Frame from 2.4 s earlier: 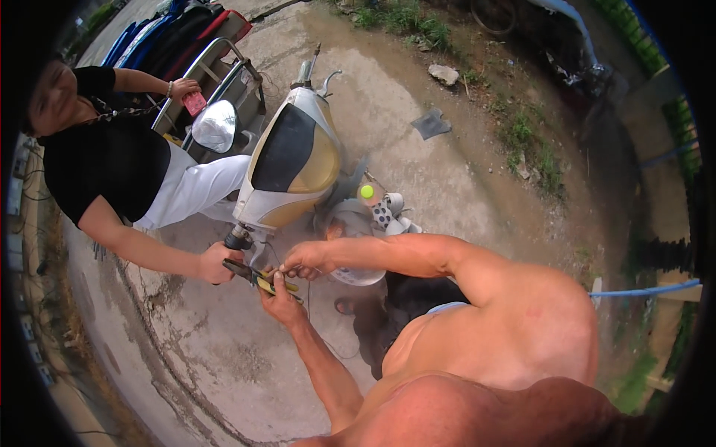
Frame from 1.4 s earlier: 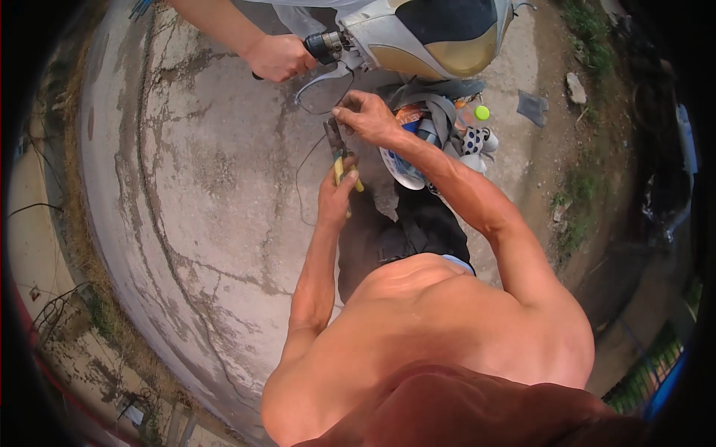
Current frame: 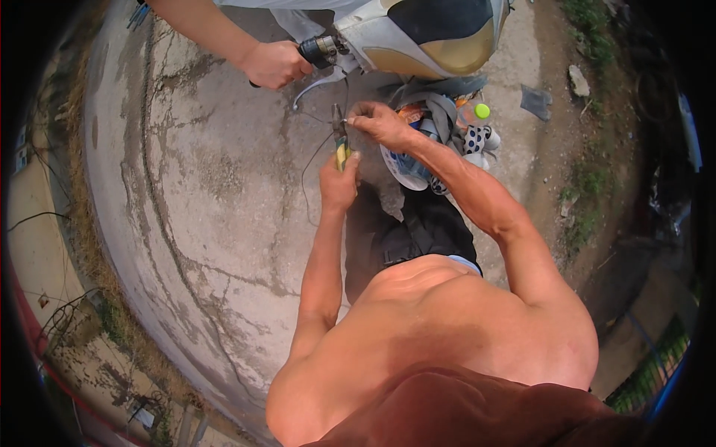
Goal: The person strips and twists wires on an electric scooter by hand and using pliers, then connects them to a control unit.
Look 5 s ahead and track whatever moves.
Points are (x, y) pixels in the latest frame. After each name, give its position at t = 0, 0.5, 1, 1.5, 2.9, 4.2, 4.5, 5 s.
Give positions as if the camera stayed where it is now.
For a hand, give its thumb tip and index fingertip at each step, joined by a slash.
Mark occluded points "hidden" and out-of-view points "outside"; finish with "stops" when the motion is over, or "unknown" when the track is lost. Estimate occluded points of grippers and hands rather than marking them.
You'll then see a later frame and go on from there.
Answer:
yellow-handled pliers: (341, 142) (341, 143) (328, 161) (314, 144) (337, 160) (306, 138) (307, 131) (300, 131)
short black brake lever cable: (347, 103) (345, 99) (358, 114) (361, 116) (353, 113) (357, 124) (351, 119) (348, 127)
left hand: (354, 154)/(355, 160) (355, 154)/(353, 161) (342, 164)/(344, 157) (337, 148)/(334, 144) (348, 174)/(338, 167) (325, 145)/(327, 137) (333, 141)/(329, 132) (332, 137)/(327, 133)
right hand: (345, 120)/(348, 127) (340, 116)/(350, 123) (354, 101)/(347, 111) (362, 106)/(347, 110) (349, 140)/(352, 132) (351, 138)/(351, 130) (346, 133)/(347, 124) (348, 135)/(347, 132)

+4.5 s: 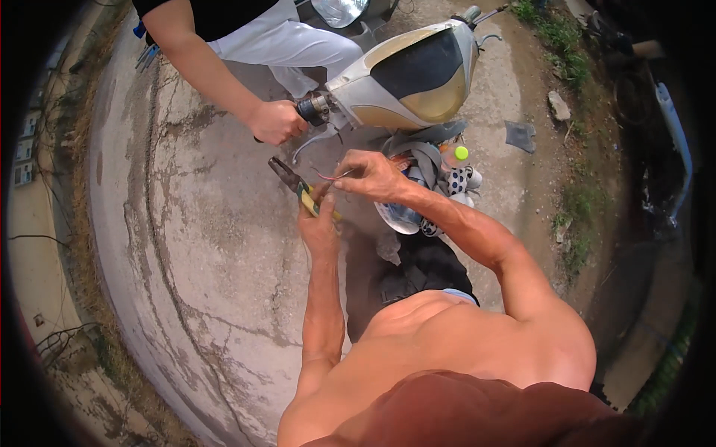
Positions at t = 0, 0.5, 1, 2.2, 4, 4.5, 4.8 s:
yellow-handled pliers: (301, 188) (288, 191) (313, 209) (287, 208) (329, 220) (322, 233) (349, 223)
short black brake lever cable: (339, 174) (335, 183) (335, 179) (341, 166) (333, 176) (353, 163) (348, 167)
left hand: (324, 195)/(320, 187) (323, 192)/(318, 189) (337, 223)/(332, 206) (318, 210)/(314, 198) (344, 233)/(346, 236) (332, 248)/(327, 246) (387, 213)/(384, 198)
right hand: (335, 187)/(335, 179) (336, 189)/(336, 187) (332, 186)/(334, 184) (332, 173)/(333, 176) (331, 199)/(334, 191) (358, 201)/(352, 192) (360, 214)/(354, 205)

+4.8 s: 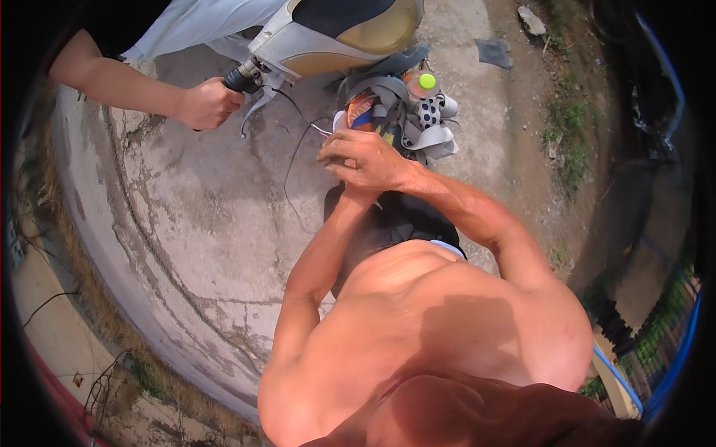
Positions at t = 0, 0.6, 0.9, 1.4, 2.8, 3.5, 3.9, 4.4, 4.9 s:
yellow-handled pliers: (323, 179) (389, 141) (389, 141) (389, 141) (369, 157) (339, 154) (346, 164) (343, 171) (339, 164)
short black brake lever cable: (307, 121) (314, 104) (317, 98) (322, 88) stops
long thin black wire: (285, 182) (285, 182) (278, 153) (286, 171) (297, 152) (300, 156) (305, 159) (316, 165) (315, 161)
black scooter harness cable: hidden hidden hidden (314, 85) (338, 100) (340, 99) (351, 86) stops
left hand: (367, 156)/(360, 142) (360, 67)/(354, 64) (334, 89)/(332, 86) (283, 115)/(283, 113) (305, 147)/(306, 144) (310, 150)/(310, 148) (317, 157)/(318, 162) (318, 160)/(320, 164) (313, 162)/(315, 159)
right hand: (333, 168)/(324, 159) (392, 182)/(391, 176) (390, 159)/(388, 153) (306, 95)/(301, 99) (394, 183)/(388, 173) (370, 174)/(361, 166) (371, 181)/(361, 157) (365, 185)/(352, 168) (363, 181)/(346, 155)

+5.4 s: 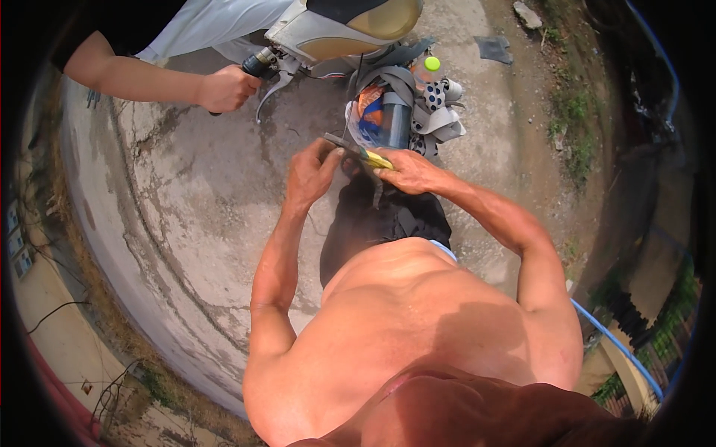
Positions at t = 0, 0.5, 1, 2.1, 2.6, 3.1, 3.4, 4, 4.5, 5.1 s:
yellow-handled pliers: (362, 154) (349, 142) (370, 140) (545, 183) (648, 142) (504, 179) (434, 178) (298, 186) (338, 136) (324, 148)
long thin black wire: (339, 149) (333, 146) (326, 148) (348, 209) (479, 177) (500, 103) stops
black scooter harness cable: (358, 76) (358, 76) (358, 76) (358, 76) (358, 76) (358, 76) (358, 76) (361, 92) (356, 92) (360, 88)
left hand: (338, 150)/(334, 151) (321, 141)/(329, 148) (302, 148)/(309, 156) (124, 272)/(129, 271) (285, 235)/(286, 235) (503, 186)/(486, 166) (421, 166)/(431, 163) (303, 171)/(311, 164) (354, 125)/(350, 121) (329, 140)/(340, 123)
right hand: (379, 173)/(367, 155) (366, 161)/(352, 135) (380, 164)/(373, 166) (546, 208)/(530, 195) (652, 142)/(647, 129) (511, 200)/(507, 183) (442, 201)/(435, 181) (359, 102)/(365, 105) (352, 83)/(354, 93) (365, 103)/(362, 93)

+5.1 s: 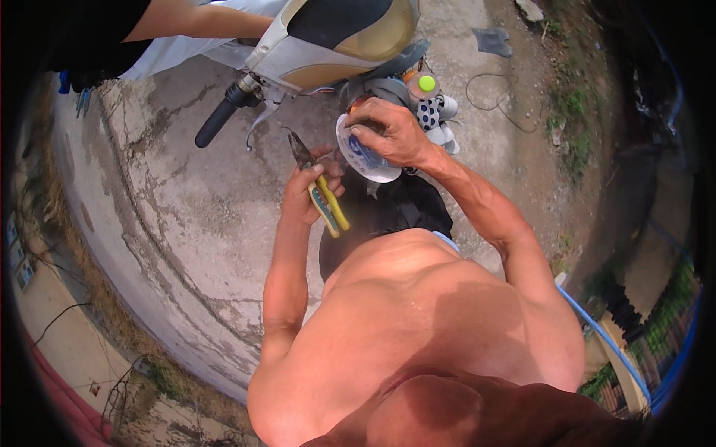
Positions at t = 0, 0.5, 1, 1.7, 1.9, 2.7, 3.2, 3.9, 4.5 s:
yellow-handled pliers: (314, 181) (320, 179) (333, 163) (326, 155) (323, 154) (324, 151) (322, 158) (337, 165) (331, 163)
black scooter harness cable: (349, 118) (341, 117) (347, 116) (348, 117) (348, 117) (349, 118) (352, 123) (369, 136) (364, 128)
left hand: (320, 169)/(331, 148) (325, 190)/(322, 191) (347, 185)/(338, 172) (334, 172)/(320, 165) (331, 170)/(319, 156) (330, 171)/(317, 159) (328, 172)/(314, 170) (334, 180)/(324, 175) (331, 180)/(320, 172)
right hand: (355, 134)/(350, 124) (348, 128)/(344, 118) (356, 125)/(353, 115) (353, 129)/(352, 119) (353, 128)/(353, 118) (353, 127)/(354, 118) (358, 127)/(362, 116) (372, 148)/(379, 157) (368, 139)/(372, 147)

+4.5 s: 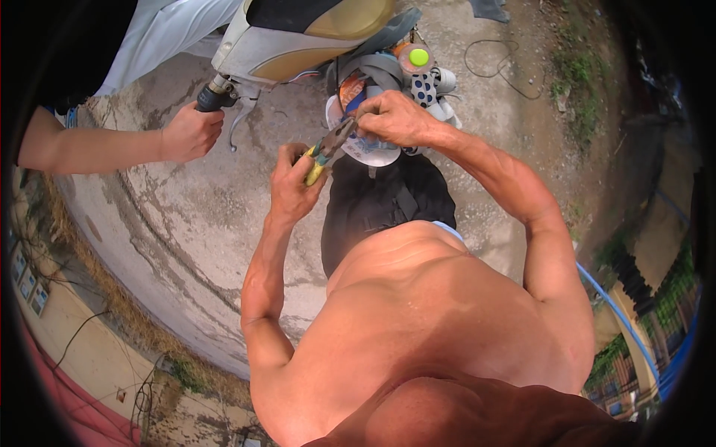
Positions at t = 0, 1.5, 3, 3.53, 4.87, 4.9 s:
yellow-handled pliers: (323, 152) (313, 169) (367, 144) stops
black scooter harness cable: (354, 113) (347, 108) (359, 97) (347, 95) stops
left hand: (325, 170)/(312, 164) (326, 190)/(312, 182) (360, 109)/(357, 95) (342, 102)/(347, 101) (338, 99)/(334, 93) (338, 99)/(333, 94)
right hand: (359, 124)/(366, 132) (355, 107)/(359, 109) (362, 113)/(361, 98) (355, 105)/(354, 94) (354, 95)/(351, 97) (355, 92)/(351, 95)

